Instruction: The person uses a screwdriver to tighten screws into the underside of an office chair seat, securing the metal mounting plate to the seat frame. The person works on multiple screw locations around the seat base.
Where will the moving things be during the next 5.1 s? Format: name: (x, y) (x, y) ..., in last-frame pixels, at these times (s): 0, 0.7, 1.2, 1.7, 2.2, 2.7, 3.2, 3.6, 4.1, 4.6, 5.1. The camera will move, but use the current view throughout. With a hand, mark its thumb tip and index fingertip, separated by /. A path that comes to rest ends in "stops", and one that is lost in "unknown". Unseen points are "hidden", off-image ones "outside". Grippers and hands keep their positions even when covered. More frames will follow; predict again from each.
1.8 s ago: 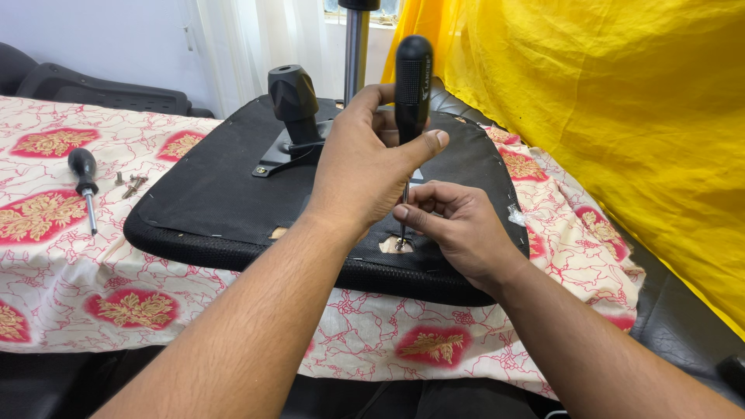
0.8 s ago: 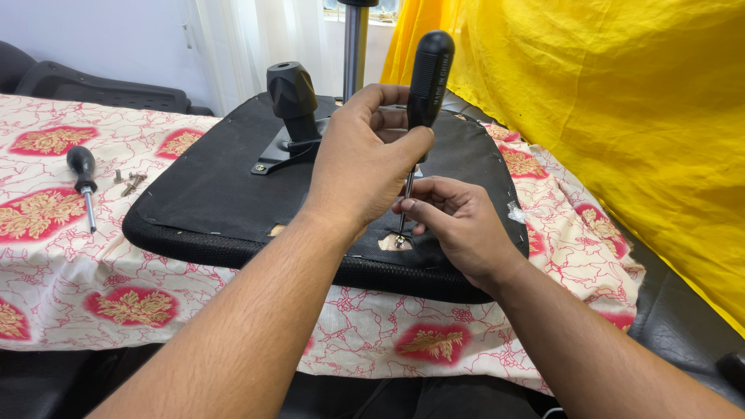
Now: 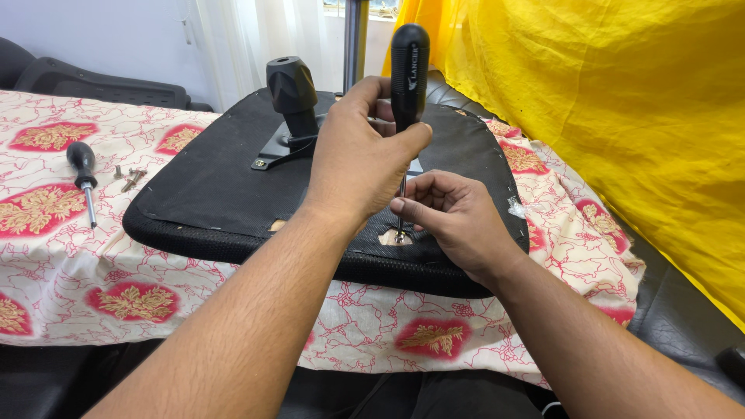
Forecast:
large black-handled screwdriver: (406, 121) (387, 128) (403, 123) (408, 123) (414, 121) (410, 117) (409, 118) (416, 122) (411, 113) (416, 116) (425, 117)
left hand: (427, 131)/(412, 108) (432, 125)/(408, 104) (428, 130)/(406, 110) (434, 128)/(413, 110) (439, 131)/(419, 114) (428, 123)/(421, 103) (426, 124)/(410, 83) (444, 127)/(425, 129) (426, 117)/(424, 110) (418, 123)/(413, 85) (433, 126)/(423, 91)
right hand: (397, 205)/(396, 199) (395, 214)/(399, 208) (398, 208)/(406, 201) (399, 210)/(405, 202) (400, 209)/(406, 202) (407, 200)/(396, 195) (400, 204)/(403, 197) (398, 204)/(407, 199) (404, 196)/(399, 195) (402, 197)/(405, 197) (402, 195)/(411, 195)

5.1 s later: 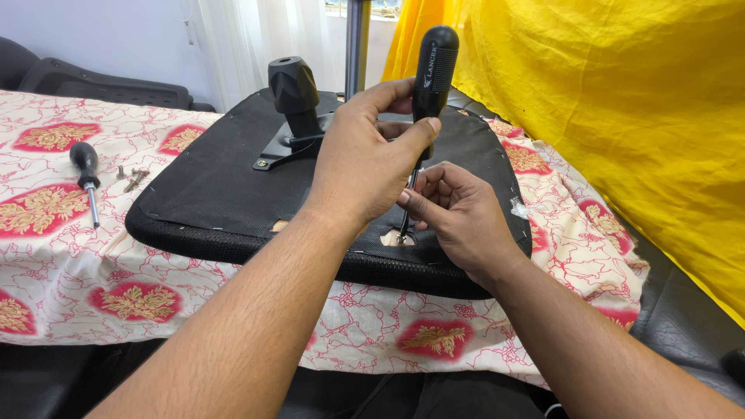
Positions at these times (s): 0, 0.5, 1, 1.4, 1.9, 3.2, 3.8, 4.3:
large black-handled screwdriver: (425, 118) (425, 118) (425, 121) (420, 122) (421, 121) (393, 127) (414, 124) (418, 122)
left hand: (433, 126)/(423, 91) (426, 122)/(425, 90) (437, 126)/(424, 93) (447, 128)/(426, 96) (424, 124)/(420, 88) (447, 129)/(418, 111) (429, 131)/(411, 103) (433, 127)/(415, 94)
right hand: (402, 195)/(411, 195) (402, 196)/(413, 196) (410, 196)/(400, 190) (404, 201)/(400, 194) (407, 198)/(395, 187) (400, 203)/(397, 198) (408, 201)/(398, 189) (407, 200)/(406, 191)

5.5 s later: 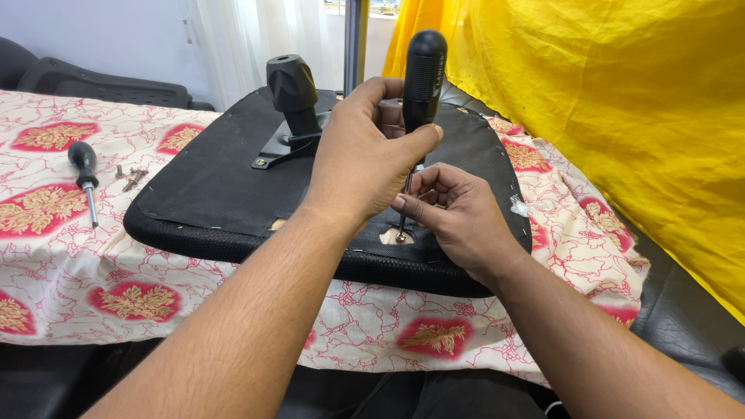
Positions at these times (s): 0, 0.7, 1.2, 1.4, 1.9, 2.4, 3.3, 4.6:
left hand: (437, 132)/(420, 98) (444, 131)/(422, 91) (441, 132)/(416, 106) (435, 131)/(411, 97) (442, 128)/(412, 86) (426, 132)/(411, 96) (427, 139)/(409, 111) (378, 89)/(363, 92)
right hand: (399, 200)/(405, 195) (398, 203)/(407, 198) (400, 202)/(402, 195) (397, 203)/(406, 200) (401, 199)/(398, 191) (401, 196)/(402, 194) (404, 201)/(397, 191) (410, 183)/(404, 172)

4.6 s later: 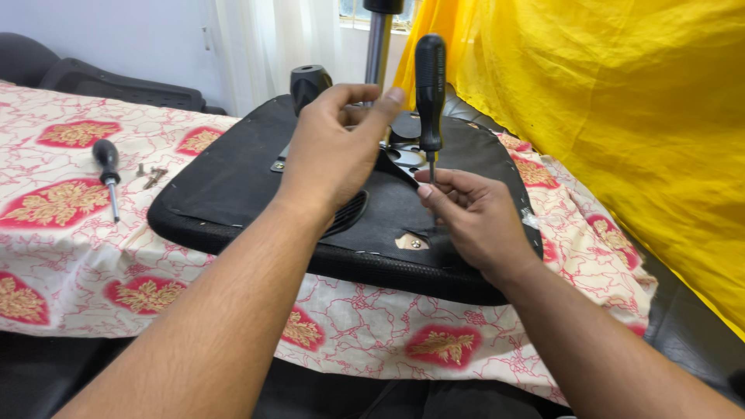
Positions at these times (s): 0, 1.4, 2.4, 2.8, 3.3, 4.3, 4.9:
large black-handled screwdriver: (431, 130) (241, 168) (244, 124) (338, 91) (479, 134) (573, 144) (573, 141)
small brass-tinted screw: hidden hidden hidden (309, 112) (466, 175) (508, 235) (505, 240)
left hand: (396, 99)/(380, 102) (171, 160)/(177, 152) (144, 158)/(147, 149) (309, 118)/(306, 110) (473, 181)/(474, 166) (506, 245)/(504, 229) (505, 252)/(497, 233)
right hand: (421, 191)/(416, 180) (265, 200)/(266, 195) (256, 148)/(261, 123) (348, 131)/(347, 98) (470, 166)/(461, 139) (553, 168)/(559, 148) (542, 174)/(569, 146)

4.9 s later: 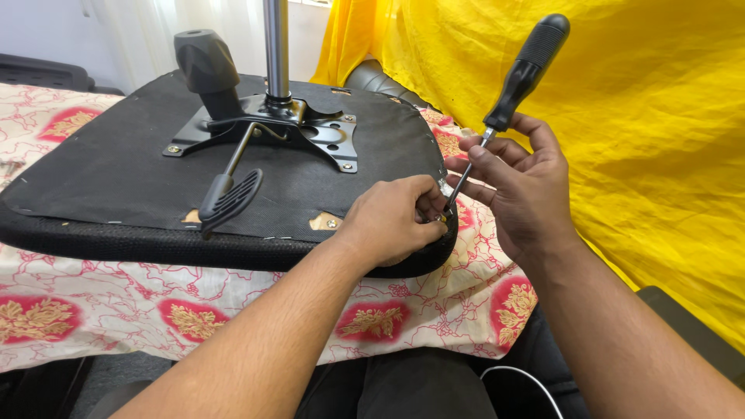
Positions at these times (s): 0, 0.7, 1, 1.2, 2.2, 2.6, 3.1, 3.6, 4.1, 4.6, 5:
large black-handled screwdriver: (502, 115) (479, 118) (475, 117) (485, 118) (479, 116) (495, 121) (486, 116) stops
left hand: (443, 230)/(435, 211) (452, 224)/(437, 212) (454, 222)/(437, 213) (455, 224)/(436, 216) (451, 229)/(434, 216) (449, 223)/(438, 213) (448, 225)/(439, 214) (442, 225)/(443, 217) (476, 182)/(460, 160) (478, 158)/(464, 127) (474, 158)/(466, 113)
right hand: (474, 149)/(498, 120) (460, 162)/(481, 123) (452, 162)/(472, 115) (463, 154)/(497, 92) (450, 126)/(474, 101) (481, 105)/(487, 72) (453, 110)/outside (466, 85)/(538, 6) (496, 55)/outside (502, 62)/(534, 15) (488, 67)/outside

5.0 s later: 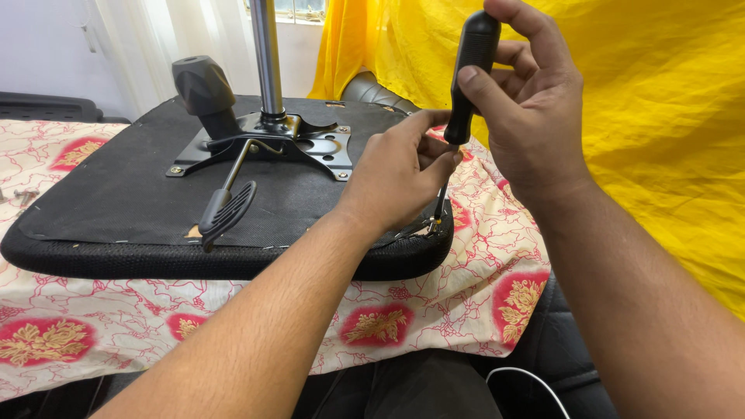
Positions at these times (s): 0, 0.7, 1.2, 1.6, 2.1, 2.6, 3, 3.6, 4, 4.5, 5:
left hand: (459, 159)/(449, 117) (468, 128)/(448, 79) (486, 129)/(437, 54) (463, 117)/(441, 63) (475, 111)/(448, 54) (474, 105)/(456, 57) (486, 119)/(444, 84) (487, 110)/(442, 50) (479, 99)/(463, 60) (493, 91)/(466, 30) (489, 87)/(477, 13)
right hand: (462, 72)/(489, 4) (501, 75)/(495, 18) (459, 79)/(492, 23) (510, 49)/(513, 3) (466, 69)/(493, 11) (487, 63)/(495, 10) (454, 72)/(494, 21) (454, 77)/(487, 21) (486, 67)/(491, 15) (502, 44)/(508, 17) (479, 58)/(496, 22)

